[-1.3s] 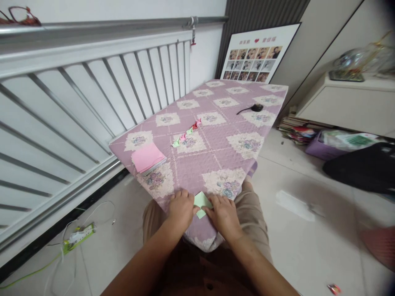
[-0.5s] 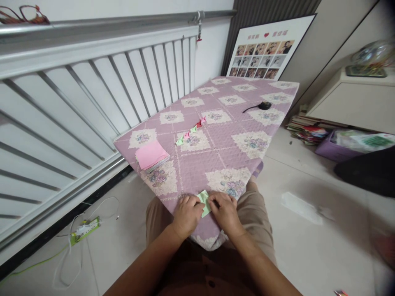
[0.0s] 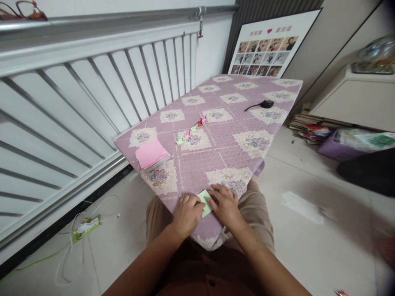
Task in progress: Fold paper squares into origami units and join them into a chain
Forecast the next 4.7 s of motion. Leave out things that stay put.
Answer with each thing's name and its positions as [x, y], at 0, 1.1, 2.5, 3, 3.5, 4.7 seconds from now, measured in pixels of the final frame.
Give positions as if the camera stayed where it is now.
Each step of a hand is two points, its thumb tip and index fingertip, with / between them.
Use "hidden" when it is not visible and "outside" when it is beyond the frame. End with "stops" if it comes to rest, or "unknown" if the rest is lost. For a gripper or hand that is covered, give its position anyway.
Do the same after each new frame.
left hand: [203, 210]/[205, 207] [202, 210]/[205, 206] [197, 219]/[206, 211] [196, 222]/[206, 215] [197, 201]/[196, 195] [199, 203]/[200, 194]
right hand: [210, 197]/[208, 192] [209, 199]/[207, 196] [211, 216]/[204, 210] [209, 204]/[209, 207] [207, 205]/[209, 203] [209, 204]/[212, 195]

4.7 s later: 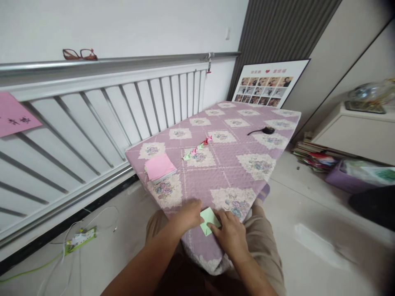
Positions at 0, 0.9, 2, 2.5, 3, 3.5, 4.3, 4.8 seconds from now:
left hand: [202, 221]/[203, 211] [202, 218]/[204, 215] [204, 227]/[202, 228] [198, 227]/[200, 229] [201, 224]/[199, 226] [199, 225]/[198, 226] [199, 222]/[195, 224] [199, 222]/[195, 221]
right hand: [212, 223]/[215, 213] [212, 221]/[212, 221] [210, 228]/[210, 228] [215, 232]/[215, 232] [216, 228]/[217, 232] [209, 226]/[209, 226] [209, 222]/[215, 228] [210, 222]/[216, 224]

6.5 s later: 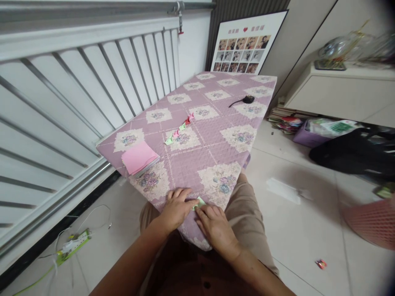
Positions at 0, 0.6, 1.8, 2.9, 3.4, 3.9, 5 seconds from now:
light green folded origami paper: [200, 204] [199, 202] [195, 206] [195, 196] [197, 195] [199, 205] [196, 219]
left hand: [191, 206]/[199, 201] [194, 215]/[199, 208] [189, 210]/[193, 206] [190, 202]/[194, 195] [198, 206]/[196, 205] [197, 209]/[193, 209] [193, 219]/[189, 219]
right hand: [198, 219]/[194, 208] [196, 223]/[195, 210] [201, 209]/[197, 204] [202, 196]/[201, 200] [202, 198]/[202, 203] [203, 204]/[200, 209] [201, 229]/[200, 229]

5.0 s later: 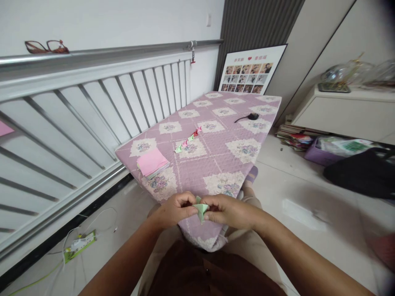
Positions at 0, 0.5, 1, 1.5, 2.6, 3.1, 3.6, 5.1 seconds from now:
light green folded origami paper: [201, 210] [194, 206] [189, 205] [190, 207] [197, 218] [198, 210] [199, 202] [200, 214]
left hand: [198, 211]/[195, 212] [195, 210]/[195, 209] [194, 209]/[194, 209] [194, 209]/[195, 207] [197, 225]/[200, 222] [196, 216]/[197, 216] [197, 210]/[194, 198] [195, 204]/[194, 210]
right hand: [205, 217]/[204, 218] [204, 209]/[201, 204] [203, 210]/[202, 214] [205, 212]/[202, 216] [200, 226]/[203, 229] [200, 217]/[200, 222] [202, 206]/[204, 205] [206, 217]/[211, 225]

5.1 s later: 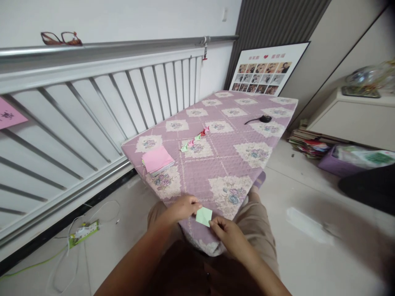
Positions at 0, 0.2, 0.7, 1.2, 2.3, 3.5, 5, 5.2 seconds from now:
left hand: [199, 206]/[197, 211] [203, 207]/[200, 211] [203, 205]/[205, 204] [199, 218]/[202, 215] [198, 215]/[202, 216] [202, 211]/[203, 215] [199, 209]/[195, 211] [198, 209]/[195, 211]
right hand: [210, 220]/[214, 229] [215, 222]/[213, 222] [208, 223]/[203, 217] [208, 220]/[204, 215] [211, 216]/[205, 214] [209, 209]/[211, 214] stops

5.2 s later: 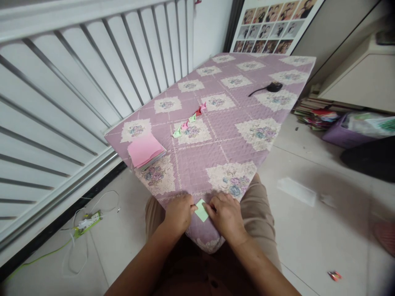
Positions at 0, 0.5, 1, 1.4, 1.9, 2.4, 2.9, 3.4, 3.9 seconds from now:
left hand: [195, 206]/[192, 207] [199, 207]/[200, 204] [191, 218]/[196, 208] [191, 214]/[195, 209] [193, 212]/[191, 211] [196, 214]/[192, 210] [192, 208]/[194, 211] [198, 207]/[197, 207] [197, 204]/[198, 206]
right hand: [205, 203]/[212, 208] [210, 204]/[210, 205] [206, 220]/[202, 209] [210, 218]/[206, 209] [209, 217]/[208, 210] [209, 211]/[207, 209] [209, 210]/[211, 218] [210, 205]/[210, 208] [204, 202]/[204, 203]

